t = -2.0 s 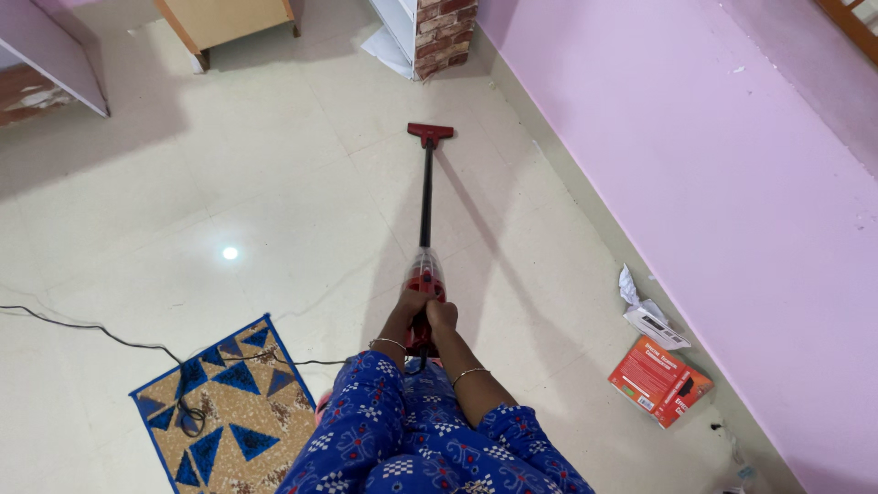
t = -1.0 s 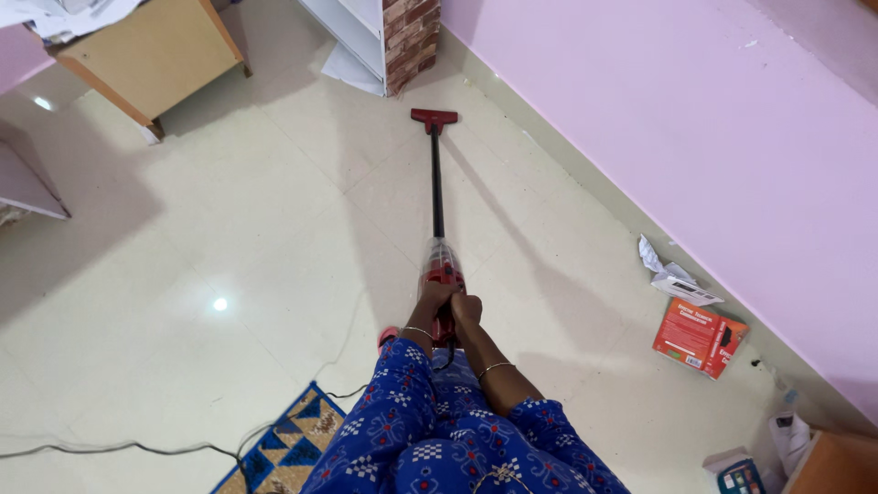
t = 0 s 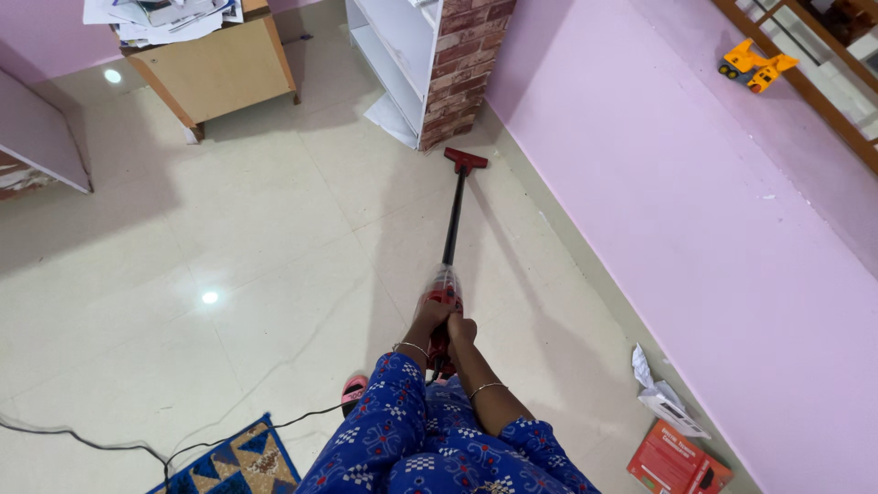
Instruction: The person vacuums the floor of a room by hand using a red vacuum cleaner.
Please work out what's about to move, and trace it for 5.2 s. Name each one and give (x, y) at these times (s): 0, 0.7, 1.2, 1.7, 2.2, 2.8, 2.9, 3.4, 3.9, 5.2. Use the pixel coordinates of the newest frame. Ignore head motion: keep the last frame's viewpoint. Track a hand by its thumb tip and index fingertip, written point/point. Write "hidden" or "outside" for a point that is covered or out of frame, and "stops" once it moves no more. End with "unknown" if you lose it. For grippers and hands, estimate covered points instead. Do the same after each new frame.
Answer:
red stick vacuum cleaner: (444, 280) (455, 274) (450, 275) (450, 276) (446, 284) (419, 340) (414, 352) (383, 363) (369, 351) (363, 270)
left hand: (463, 301)/(453, 306) (476, 294)/(468, 293) (466, 297)/(453, 300) (462, 293)/(452, 301) (456, 293)/(449, 308) (429, 353)/(420, 365) (423, 365)/(414, 380) (390, 377)/(387, 386) (381, 363)/(377, 374) (368, 279)/(372, 294)
right hand: (451, 309)/(446, 320) (461, 300)/(462, 313) (452, 304)/(452, 316) (452, 305)/(448, 317) (447, 312)/(447, 327) (417, 354)/(419, 374) (414, 372)/(416, 387) (387, 389)/(386, 398) (379, 380)/(384, 387) (377, 298)/(382, 310)

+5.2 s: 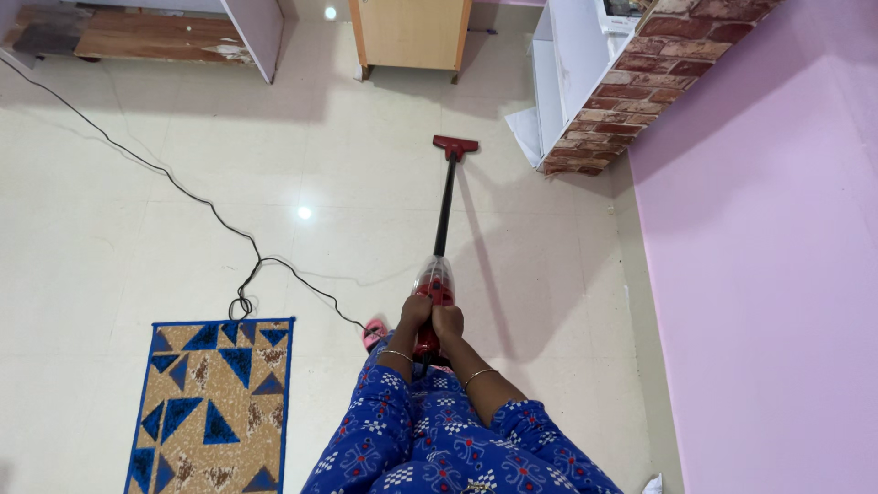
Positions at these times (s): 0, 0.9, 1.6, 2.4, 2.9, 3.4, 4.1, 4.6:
red stick vacuum cleaner: (436, 274) (434, 219) (436, 188) (447, 180) (447, 181) (439, 195) (429, 246) (433, 279)
left hand: (436, 286)/(433, 300) (439, 228)/(433, 238) (443, 194)/(437, 207) (449, 194)/(439, 208) (438, 184)/(438, 203) (437, 203)/(435, 215) (428, 252)/(425, 264) (446, 289)/(437, 296)
right hand: (435, 306)/(433, 318) (438, 246)/(436, 260) (444, 221)/(440, 231) (443, 200)/(445, 216) (442, 195)/(449, 213) (436, 212)/(444, 229) (429, 271)/(434, 290) (441, 303)/(448, 323)

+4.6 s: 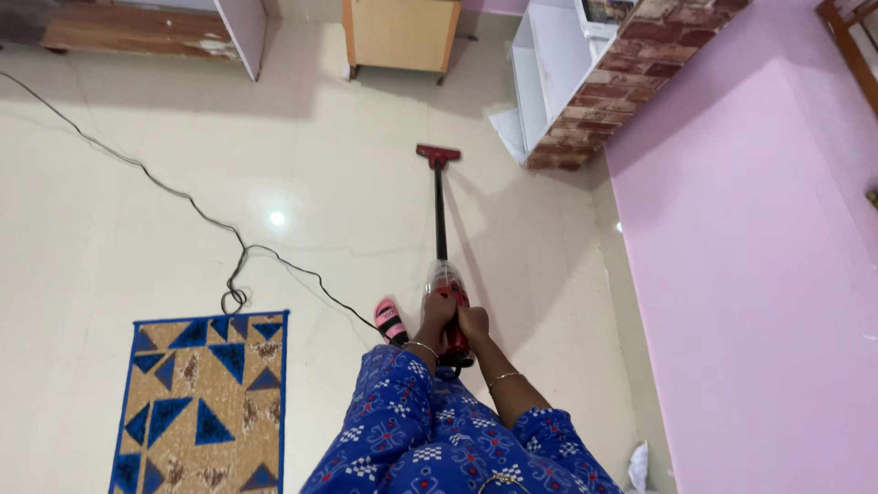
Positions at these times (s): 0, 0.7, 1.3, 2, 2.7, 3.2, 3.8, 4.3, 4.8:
red stick vacuum cleaner: (443, 277) (436, 307) (417, 280) (400, 216) (406, 174) (427, 133) (431, 108) (415, 67) (413, 60)
left hand: (457, 286)/(447, 294) (444, 307)/(437, 313) (431, 275)/(441, 290) (394, 188)/(416, 210) (395, 157)/(410, 168) (458, 189)/(432, 133) (465, 148)/(433, 103) (441, 101)/(422, 64) (439, 95)/(423, 53)
right hand: (451, 300)/(458, 320) (434, 342)/(447, 346) (414, 320)/(425, 319) (400, 241)/(407, 219) (409, 194)/(422, 172) (442, 157)/(451, 138) (445, 131)/(453, 113) (429, 88)/(440, 74) (429, 74)/(438, 69)

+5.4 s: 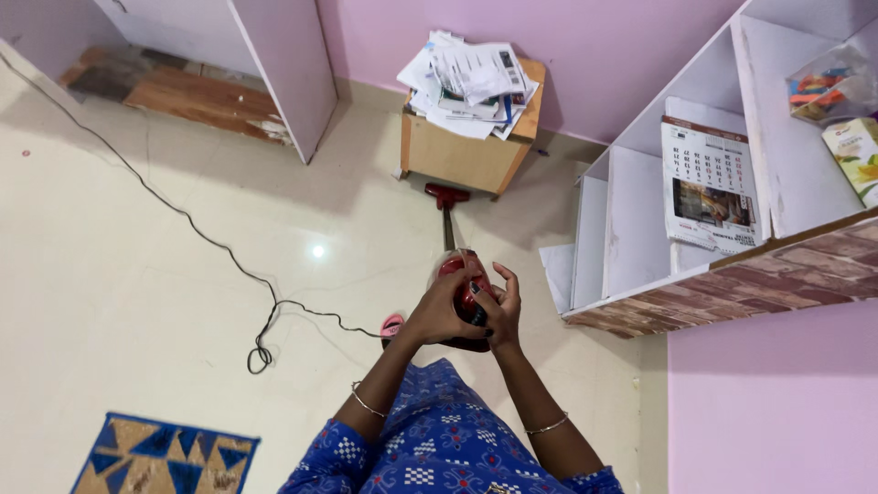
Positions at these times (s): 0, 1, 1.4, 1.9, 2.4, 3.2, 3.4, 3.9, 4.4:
red stick vacuum cleaner: (462, 269) (426, 434) outside outside (385, 426) (368, 301) (353, 269) (331, 209) (349, 147)
left hand: (484, 334)/(477, 270) outside/(456, 444) outside outside outside/(412, 432) (399, 375)/(381, 305) (380, 341)/(371, 272) (343, 278)/(346, 220) (368, 200)/(364, 152)
right hand: (476, 289)/(493, 264) (459, 453)/(470, 404) outside/(450, 467) outside/(443, 457) (424, 441)/(433, 391) (387, 326)/(403, 285) (370, 288)/(389, 253) (343, 239)/(368, 210) (363, 170)/(384, 150)

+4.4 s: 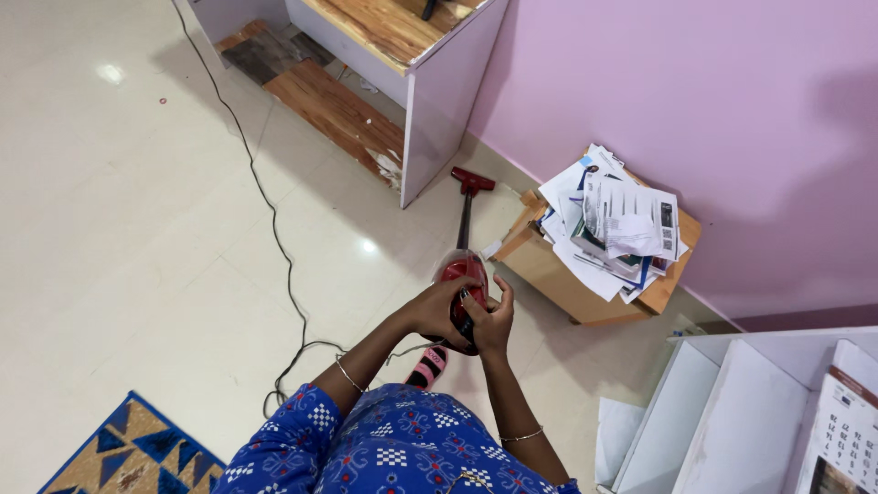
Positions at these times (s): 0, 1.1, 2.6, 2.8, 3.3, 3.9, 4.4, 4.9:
red stick vacuum cleaner: (461, 270) (427, 191) (420, 136) (426, 137) (427, 135) (425, 138) stops
left hand: (464, 346)/(475, 283) (420, 236)/(441, 187) (409, 170)/(412, 133) (418, 166)/(417, 129) (419, 169)/(419, 133) (418, 171)/(422, 135) (416, 167)/(422, 139) (413, 165)/(423, 140)
right hand: (466, 297)/(494, 277) (448, 200)/(458, 194) (427, 154)/(445, 156) (446, 160)/(459, 161) (435, 161)/(460, 161) (437, 179)/(461, 167) (435, 182)/(460, 172) (433, 184)/(460, 174)

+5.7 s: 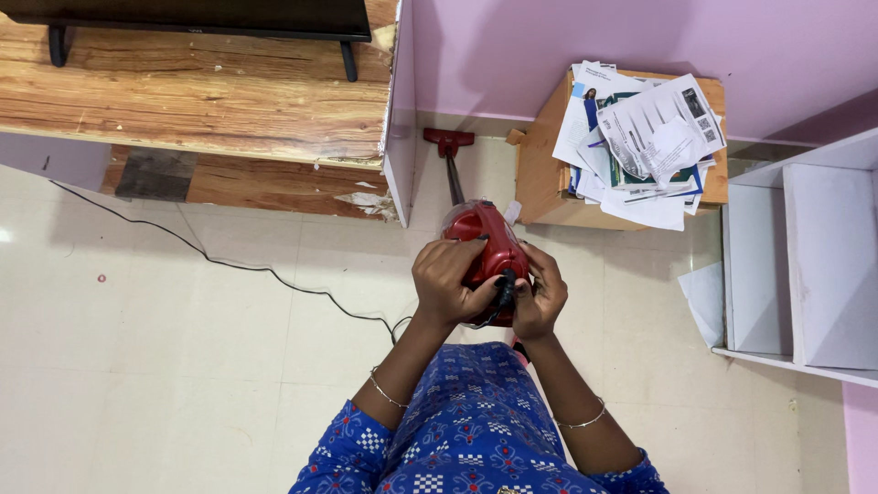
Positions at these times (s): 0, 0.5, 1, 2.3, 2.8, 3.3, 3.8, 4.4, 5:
red stick vacuum cleaner: (480, 232) (480, 232) (488, 235) (525, 357) (539, 339) (539, 279) (561, 246) (527, 232) (510, 261)
left hand: (504, 276)/(482, 243) (506, 275)/(484, 237) (521, 262)/(503, 225) (548, 386)/(531, 347) (557, 363)/(543, 326) (558, 308)/(541, 274) (594, 277)/(573, 239) (543, 261)/(530, 227) (518, 283)/(504, 257)
right hand: (518, 282)/(524, 244) (521, 282)/(525, 248) (545, 263)/(542, 232) (575, 404)/(551, 392) (581, 376)/(558, 369) (578, 307)/(559, 317) (622, 271)/(594, 285) (565, 261)/(547, 266) (535, 286)/(527, 288)

